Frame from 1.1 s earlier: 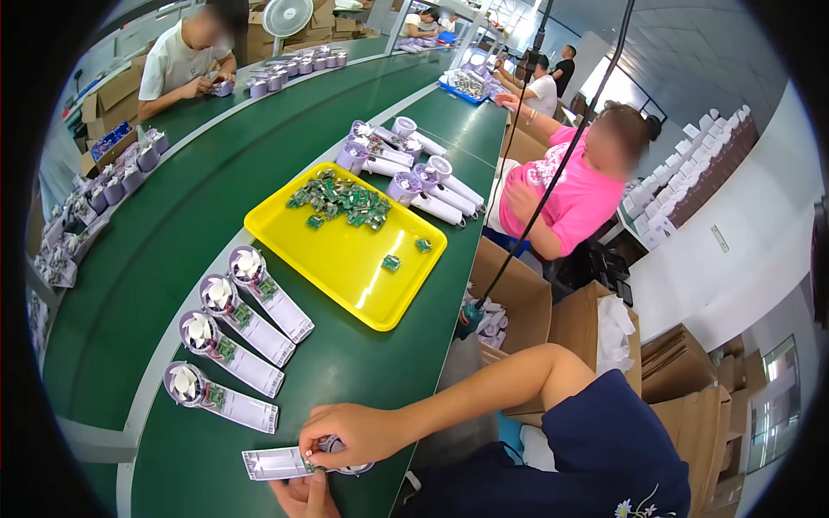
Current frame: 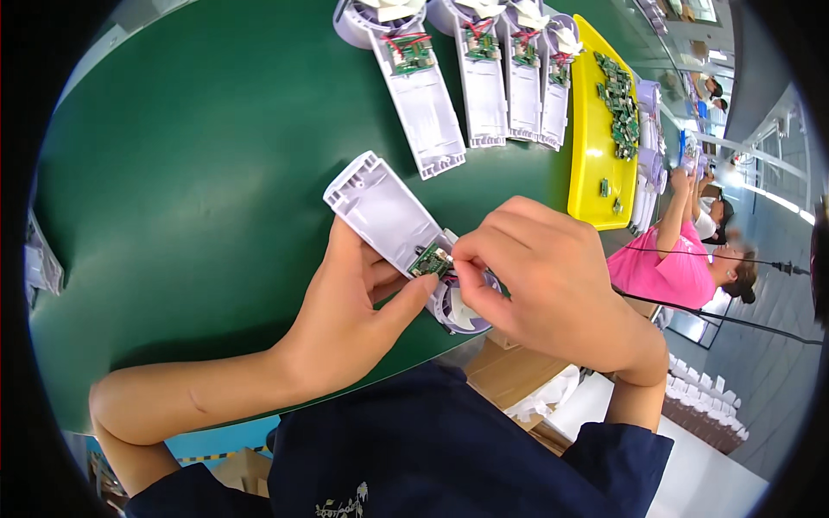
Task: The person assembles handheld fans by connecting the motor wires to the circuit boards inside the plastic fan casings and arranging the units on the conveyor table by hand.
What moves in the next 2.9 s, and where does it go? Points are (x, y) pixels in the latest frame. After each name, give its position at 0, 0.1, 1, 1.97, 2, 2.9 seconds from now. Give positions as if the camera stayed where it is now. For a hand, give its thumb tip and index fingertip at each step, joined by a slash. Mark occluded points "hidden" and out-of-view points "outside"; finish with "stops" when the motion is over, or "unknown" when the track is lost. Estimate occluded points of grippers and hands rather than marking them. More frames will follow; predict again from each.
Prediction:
lavender handheld fan casing with circuit board: (409, 243) (409, 244) (433, 243) (429, 245) stops
left hand: (426, 281)/(396, 202) (426, 282)/(397, 202) (440, 285)/(415, 207) (435, 280)/(410, 203) stops
right hand: (465, 271)/(474, 260) (466, 270)/(474, 259) (493, 269)/(494, 261) (472, 264)/(487, 260) (471, 264)/(481, 250) (476, 264)/(472, 237)

